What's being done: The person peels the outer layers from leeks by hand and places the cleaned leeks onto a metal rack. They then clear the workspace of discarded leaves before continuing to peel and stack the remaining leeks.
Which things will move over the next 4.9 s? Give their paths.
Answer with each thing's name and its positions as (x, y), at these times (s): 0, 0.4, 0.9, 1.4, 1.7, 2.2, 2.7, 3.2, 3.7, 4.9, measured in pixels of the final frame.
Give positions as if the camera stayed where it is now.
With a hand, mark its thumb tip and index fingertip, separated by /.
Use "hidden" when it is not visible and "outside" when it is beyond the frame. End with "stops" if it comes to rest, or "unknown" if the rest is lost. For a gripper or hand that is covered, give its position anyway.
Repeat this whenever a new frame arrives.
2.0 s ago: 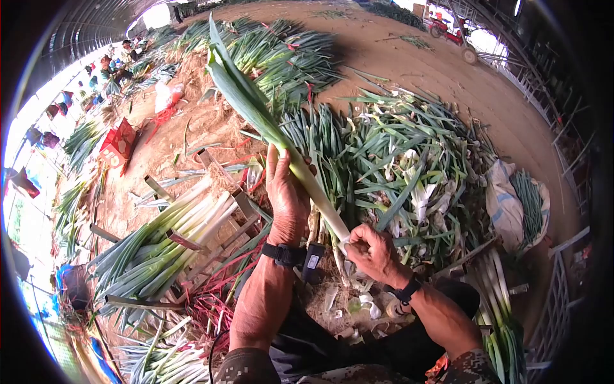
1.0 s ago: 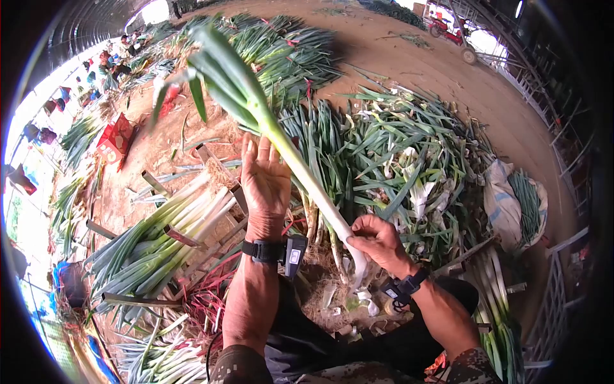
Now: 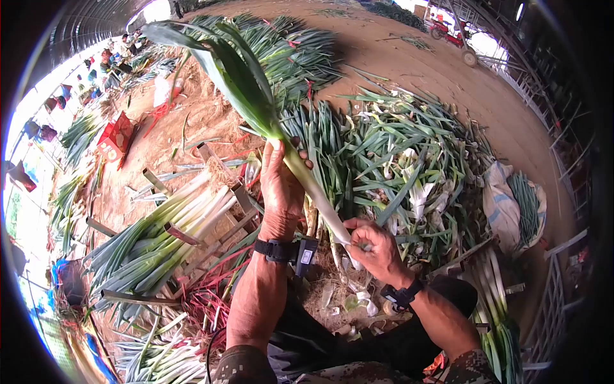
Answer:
long leek with dark green leaves: (283, 147) (266, 151) (268, 154) (267, 155) (254, 154) (238, 155) (240, 156) (241, 163) stops
thin white leek skin: hidden hidden hidden hidden (357, 232) (367, 238) (372, 234) stops
left hand: (277, 144)/(281, 134) (253, 145)/(265, 138) (256, 147)/(268, 138) (256, 150)/(264, 142) (242, 152)/(261, 138) (230, 150)/(249, 135) (223, 150)/(244, 134) (225, 148)/(236, 148) (226, 147)/(238, 144) (223, 154)/(253, 137)
right hand: (349, 247)/(353, 242) (355, 297)/(355, 289) (353, 244)/(357, 240) (356, 241)/(359, 237) (368, 235)/(365, 235) (380, 246)/(378, 235) (357, 271)/(355, 260) (358, 269)/(357, 263) (359, 267)/(355, 261) (368, 254)/(368, 251)

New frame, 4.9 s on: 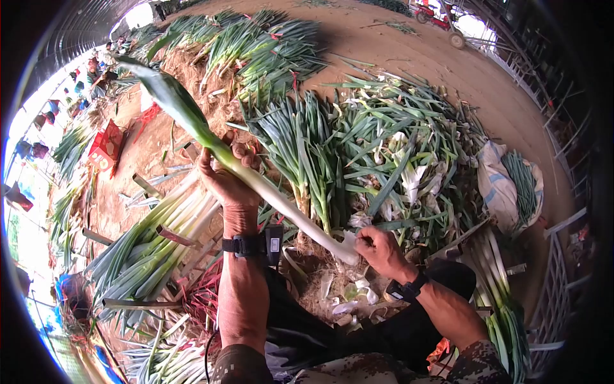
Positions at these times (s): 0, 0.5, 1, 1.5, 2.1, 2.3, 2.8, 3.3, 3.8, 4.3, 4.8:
long leek with dark green leaves: (224, 156) (214, 160) (215, 158) (212, 167) (206, 167) (206, 165) (220, 163) (238, 156) (265, 182) (257, 166) (272, 152)
left hand: (202, 151)/(231, 132) (190, 157)/(218, 127) (188, 155)/(216, 141) (187, 161)/(212, 135) (182, 163)/(205, 142) (186, 167)/(208, 144) (204, 164)/(227, 145) (225, 148)/(245, 138) (240, 164)/(264, 158) (250, 150)/(264, 147) (255, 143)/(288, 149)
right hand: (359, 242)/(359, 239) (363, 237)/(356, 228) (357, 237)/(360, 239) (364, 231)/(363, 231) (363, 245)/(359, 235) (367, 242)/(362, 234) (373, 248)/(370, 246) (375, 245)/(369, 243) (400, 245)/(400, 240) (400, 238)/(404, 222) (377, 296)/(377, 276)

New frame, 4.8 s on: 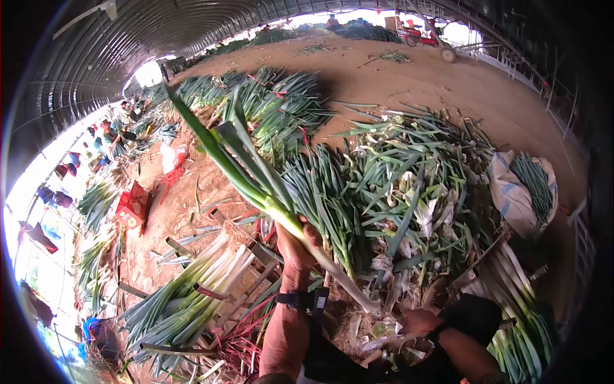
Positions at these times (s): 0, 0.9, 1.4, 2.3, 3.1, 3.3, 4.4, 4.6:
long leek with dark green leaves: (288, 221) (387, 250) (396, 238) (440, 202) (535, 153) (556, 137) (513, 319) (510, 315)
left hand: (273, 215)/(301, 218) (398, 234)/(390, 245) (402, 238)/(403, 230) (395, 243)/(390, 225) (361, 254)/(357, 247) (370, 256)/(362, 244) (376, 260)/(374, 257) (368, 263)/(366, 262)
right hand: (399, 329)/(399, 311) (414, 253)/(409, 231) (426, 240)/(421, 229) (447, 212)/(434, 190) (548, 166)/(537, 126) (565, 147)/(561, 117) (529, 322)/(537, 304) (526, 319)/(535, 302)

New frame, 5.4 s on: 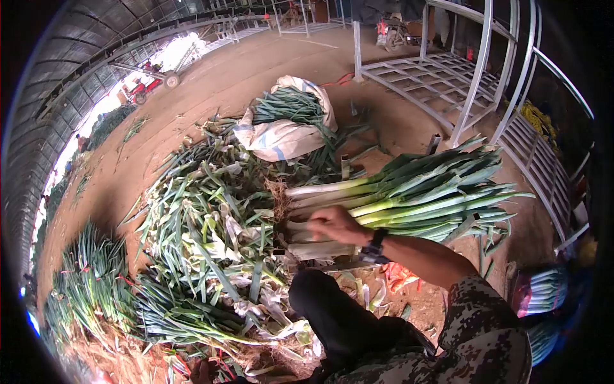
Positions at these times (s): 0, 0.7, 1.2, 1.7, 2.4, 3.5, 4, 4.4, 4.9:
leek with light green leaves: (219, 335) (219, 335) (221, 334) (186, 327) (162, 332) (176, 275) (177, 317) (174, 325) (177, 327)
left hand: (203, 365)/(206, 360) (132, 347)/(144, 322) (259, 338)/(264, 341) (208, 331)/(213, 325) (203, 383)/(193, 365) (223, 348)/(220, 349) (169, 328)/(170, 322) (165, 335)/(163, 328) (163, 336)/(162, 328)
right hand: (308, 227)/(313, 230) (196, 333)/(183, 323) (173, 293)/(173, 291) (173, 299)/(170, 297) (162, 302)/(167, 313) (162, 287)/(164, 284) (184, 337)/(187, 333) (186, 336)/(189, 336) (196, 333)/(199, 332)

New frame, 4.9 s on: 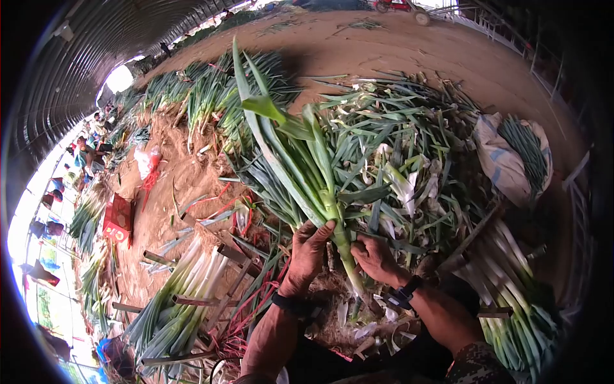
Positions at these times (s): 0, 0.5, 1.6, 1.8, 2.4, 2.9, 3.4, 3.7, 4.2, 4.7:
leek with light green leaves: (336, 221) (313, 216) (273, 217) (278, 219) (292, 226) (313, 209) (316, 219) (307, 221) (271, 227) (245, 219)
outer leek leaf with white sheath: hidden hidden hidden hidden hidden hidden hidden hidden (343, 309) (302, 314)
left hand: (331, 224)/(334, 214) (319, 215)/(319, 209) (244, 217)/(293, 198) (246, 219)/(287, 197) (255, 216)/(305, 210) (284, 220)/(293, 217) (303, 224)/(313, 223) (298, 221)/(305, 219) (246, 216)/(267, 207) (231, 213)/(242, 209)
right hand: (352, 247)/(351, 248) (371, 230)/(357, 234) (312, 265)/(316, 255) (313, 267)/(315, 263) (314, 261)/(312, 258) (344, 247)/(346, 239) (343, 255)/(344, 246) (340, 255)/(342, 255) (360, 293)/(368, 293) (330, 304)/(337, 286)

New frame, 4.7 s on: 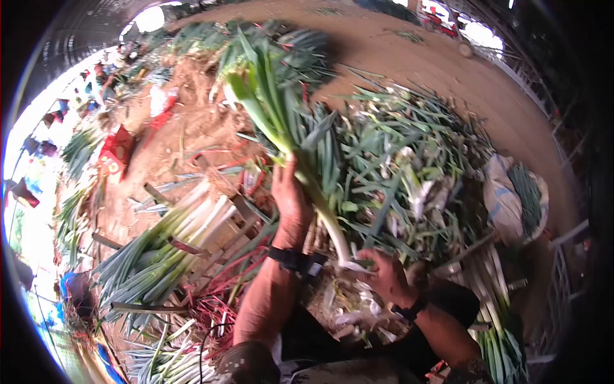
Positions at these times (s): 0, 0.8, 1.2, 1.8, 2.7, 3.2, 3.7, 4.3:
leek with light green leaves: (299, 165) (286, 183) (276, 189) (288, 182) (279, 173) (281, 168) (294, 164) (293, 172)
outer leek leaf with white sheath: (358, 266) (375, 313) (393, 323) (377, 311) stops
left hand: (288, 155)/(297, 155) (272, 163)/(278, 164) (253, 162)/(257, 161) (263, 164)/(270, 163) (247, 158)/(262, 147) (253, 159)/(270, 144) (273, 159)/(289, 144) (268, 157)/(286, 146)
right hand: (355, 272)/(362, 256) (378, 293)/(384, 288) (411, 343)/(409, 337) (359, 259)/(360, 243) (377, 255)/(379, 242) (368, 241)/(370, 239) (355, 237)/(354, 231) (403, 217)/(400, 200)

